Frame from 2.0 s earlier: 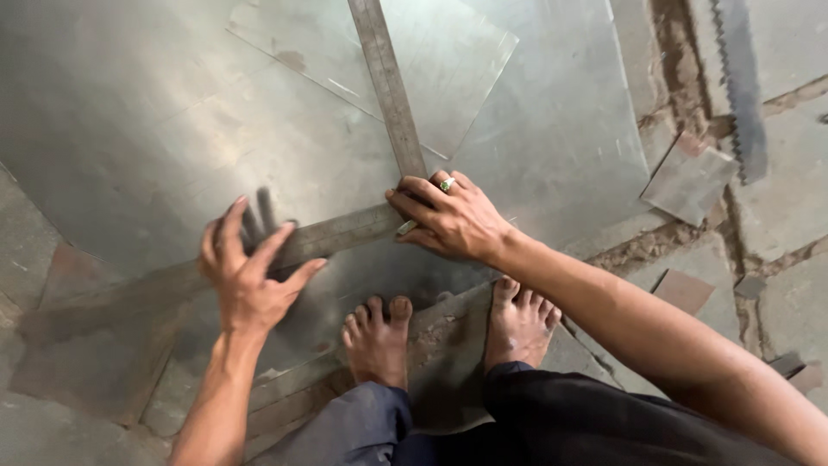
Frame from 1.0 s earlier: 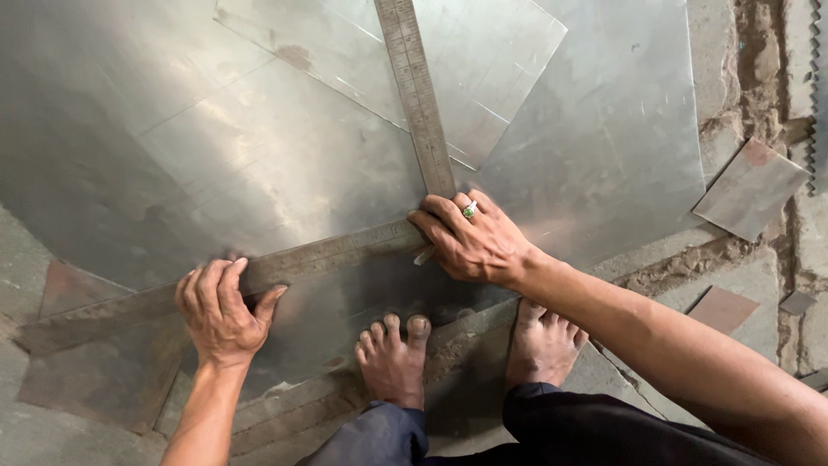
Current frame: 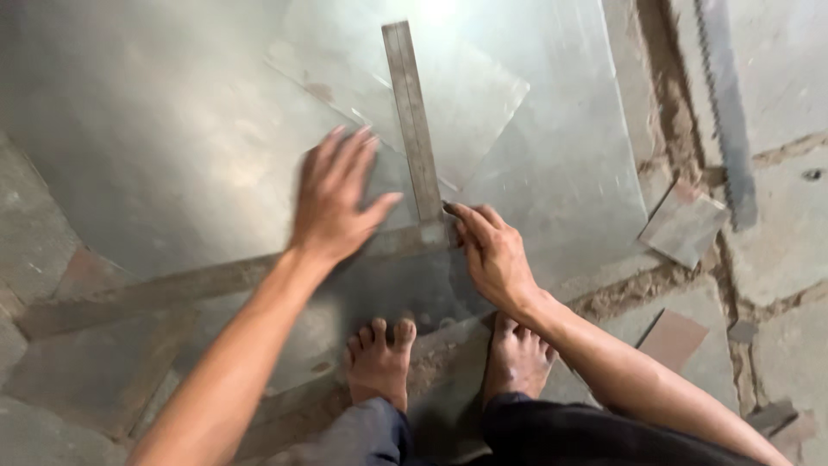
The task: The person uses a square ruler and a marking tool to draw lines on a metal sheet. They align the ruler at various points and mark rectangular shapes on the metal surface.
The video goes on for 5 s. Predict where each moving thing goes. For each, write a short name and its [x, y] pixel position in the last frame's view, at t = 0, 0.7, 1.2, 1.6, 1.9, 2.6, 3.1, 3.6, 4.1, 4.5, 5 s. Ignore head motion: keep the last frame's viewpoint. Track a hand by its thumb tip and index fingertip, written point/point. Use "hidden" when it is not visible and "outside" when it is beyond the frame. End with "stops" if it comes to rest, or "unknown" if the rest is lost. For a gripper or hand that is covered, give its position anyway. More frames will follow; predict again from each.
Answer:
L-shaped steel square ruler: [362, 249] [362, 249] [348, 259] [369, 244] [369, 248] [369, 241] [399, 233] [399, 233] [366, 241] [389, 221] [393, 227]
thin yellow marking tool: [452, 210] [417, 234] [395, 249] [420, 232] [420, 237] [419, 232] [418, 230] [417, 227] [416, 225] [438, 214] [440, 223]
left hand: [400, 198]/[370, 133] [422, 204]/[403, 101] [287, 299]/[249, 262] [295, 279]/[261, 253] [296, 281]/[259, 253] [299, 277]/[260, 242] [433, 181]/[420, 84] [445, 187]/[419, 86] [288, 278]/[256, 248] [306, 258]/[274, 229] [307, 268]/[271, 238]
right hand: [463, 226]/[450, 198] [449, 197]/[435, 155] [398, 266]/[396, 232] [421, 250]/[423, 210] [422, 255]/[424, 215] [424, 249]/[428, 207] [459, 167]/[456, 114] [466, 174]/[458, 135] [421, 247]/[423, 208] [440, 230]/[445, 189] [442, 241]/[443, 198]

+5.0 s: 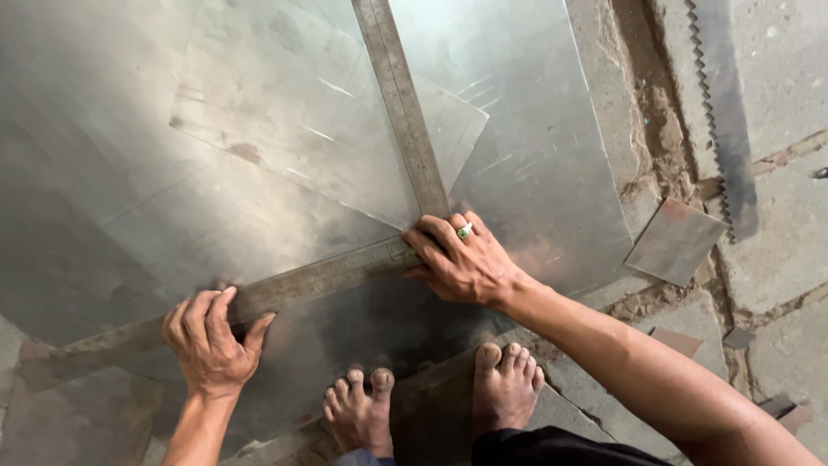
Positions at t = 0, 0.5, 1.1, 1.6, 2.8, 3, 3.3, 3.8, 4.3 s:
L-shaped steel square ruler: [356, 268] [357, 262] [378, 264] [378, 264] [346, 263] [325, 304] [295, 332] [319, 293] [374, 290]
rectangular silver metal plate: [326, 116] [326, 116] [326, 116] [326, 116] [326, 116] [299, 114] [321, 117] [513, 89] [517, 136]
thin yellow marking tool: [408, 256] [404, 247] [465, 190] hidden [439, 87] [414, 95] [433, 95] [500, 179] [438, 296]
left hand: [273, 315]/[229, 290] [272, 309]/[230, 282] [340, 252]/[294, 198] [431, 216]/[389, 101] [238, 313]/[241, 273] [228, 355]/[213, 328] [217, 391]/[186, 398] [249, 347]/[218, 346] [300, 309]/[257, 263]
right hand: [412, 273]/[407, 231] [406, 265]/[406, 223] [467, 198]/[467, 159] [430, 121]/[408, 58] [417, 122]/[431, 58] [384, 170]/[438, 80] [395, 177]/[465, 97] [463, 190]/[511, 195] [418, 298]/[422, 249]

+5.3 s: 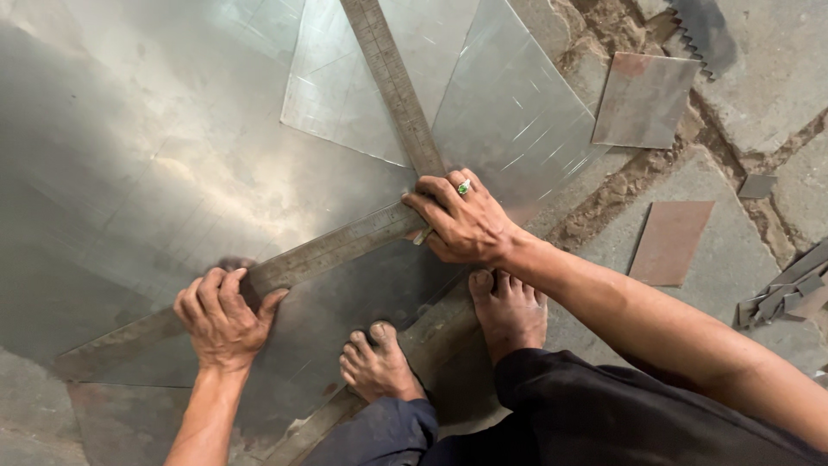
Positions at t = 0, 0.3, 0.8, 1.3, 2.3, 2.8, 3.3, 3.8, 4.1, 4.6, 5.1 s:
L-shaped steel square ruler: [347, 243] [351, 240] [343, 235] [285, 263] [334, 237] [311, 234] [319, 234] [320, 233] [321, 226] [345, 217] [345, 217]
thin yellow marking tool: [423, 234] [423, 231] [420, 221] [437, 111] [444, 174] [378, 211] [384, 217] [383, 215] [381, 210] [411, 97] [404, 108]
left hand: [284, 292]/[237, 273] [286, 288]/[239, 268] [285, 279]/[237, 256] [419, 171]/[370, 70] [277, 287]/[234, 251] [256, 290]/[198, 257] [246, 291]/[197, 272] [249, 289]/[199, 269] [247, 281]/[196, 261] [381, 154]/[337, 59] [388, 155]/[348, 51]
right hand: [419, 231]/[408, 194] [417, 229]/[408, 192] [418, 221]/[407, 182] [450, 138]/[447, 90] [435, 155]/[423, 163] [368, 230]/[358, 181] [382, 228]/[370, 183] [378, 226]/[368, 181] [375, 221]/[365, 174] [416, 116]/[405, 76] [392, 119]/[358, 49]

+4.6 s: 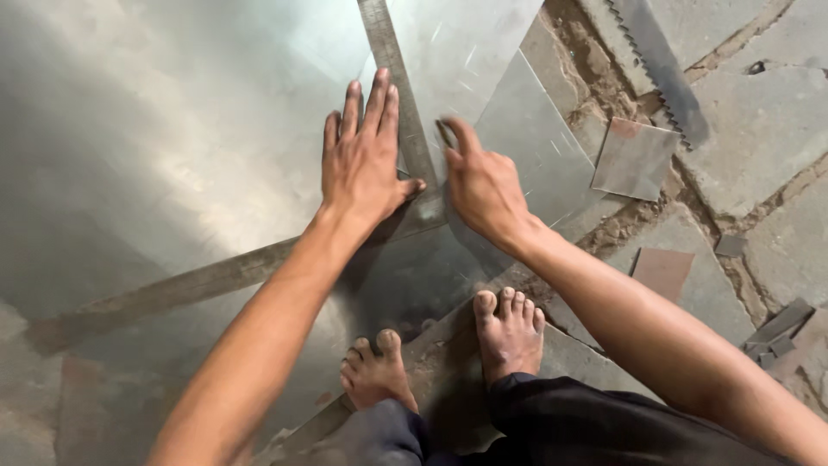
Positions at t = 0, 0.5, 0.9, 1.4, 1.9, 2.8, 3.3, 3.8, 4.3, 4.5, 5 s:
L-shaped steel square ruler: [369, 233] [369, 233] [348, 234] [305, 231] [291, 214] [294, 214] [286, 205] [249, 210] stops
rectangular silver metal plate: [453, 58] [453, 58] [453, 58] [453, 58] [453, 58] [453, 58] [453, 58] [453, 58] [453, 58] [453, 58] [431, 64]
thin yellow marking tool: [445, 136] [439, 143] [434, 148] [353, 233] [346, 217] [349, 217] [381, 175] [406, 168] [429, 163] [438, 160] [516, 218]
left hand: [408, 183]/[385, 100] [414, 184]/[395, 95] [326, 242]/[284, 206] [243, 268]/[205, 231] [214, 246]/[177, 217] [219, 254]/[182, 224] [244, 238]/[200, 188] [360, 155]/[350, 63] [377, 160]/[345, 42] [399, 168]/[301, 59] [400, 168]/[307, 98]
right hand: [447, 151]/[442, 119] [428, 150]/[410, 92] [422, 159]/[411, 152] [326, 236]/[327, 181] [325, 216]/[313, 156] [326, 214]/[323, 158] [357, 201]/[340, 140] [350, 103]/[338, 40] [385, 126]/[372, 89] [438, 166]/[445, 110] [707, 408]/[761, 415]

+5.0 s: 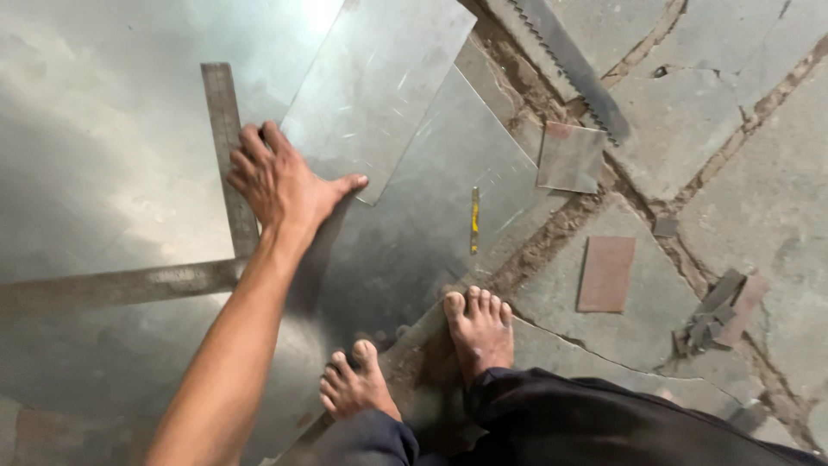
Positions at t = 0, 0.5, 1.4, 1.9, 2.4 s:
rectangular silver metal plate: [378, 88] [350, 88] hidden hidden [187, 105]
left hand: [360, 186]/[265, 127] [266, 131]/[244, 111] [438, 287]/[474, 290] [426, 296]/[450, 277] [195, 141]/[203, 126]

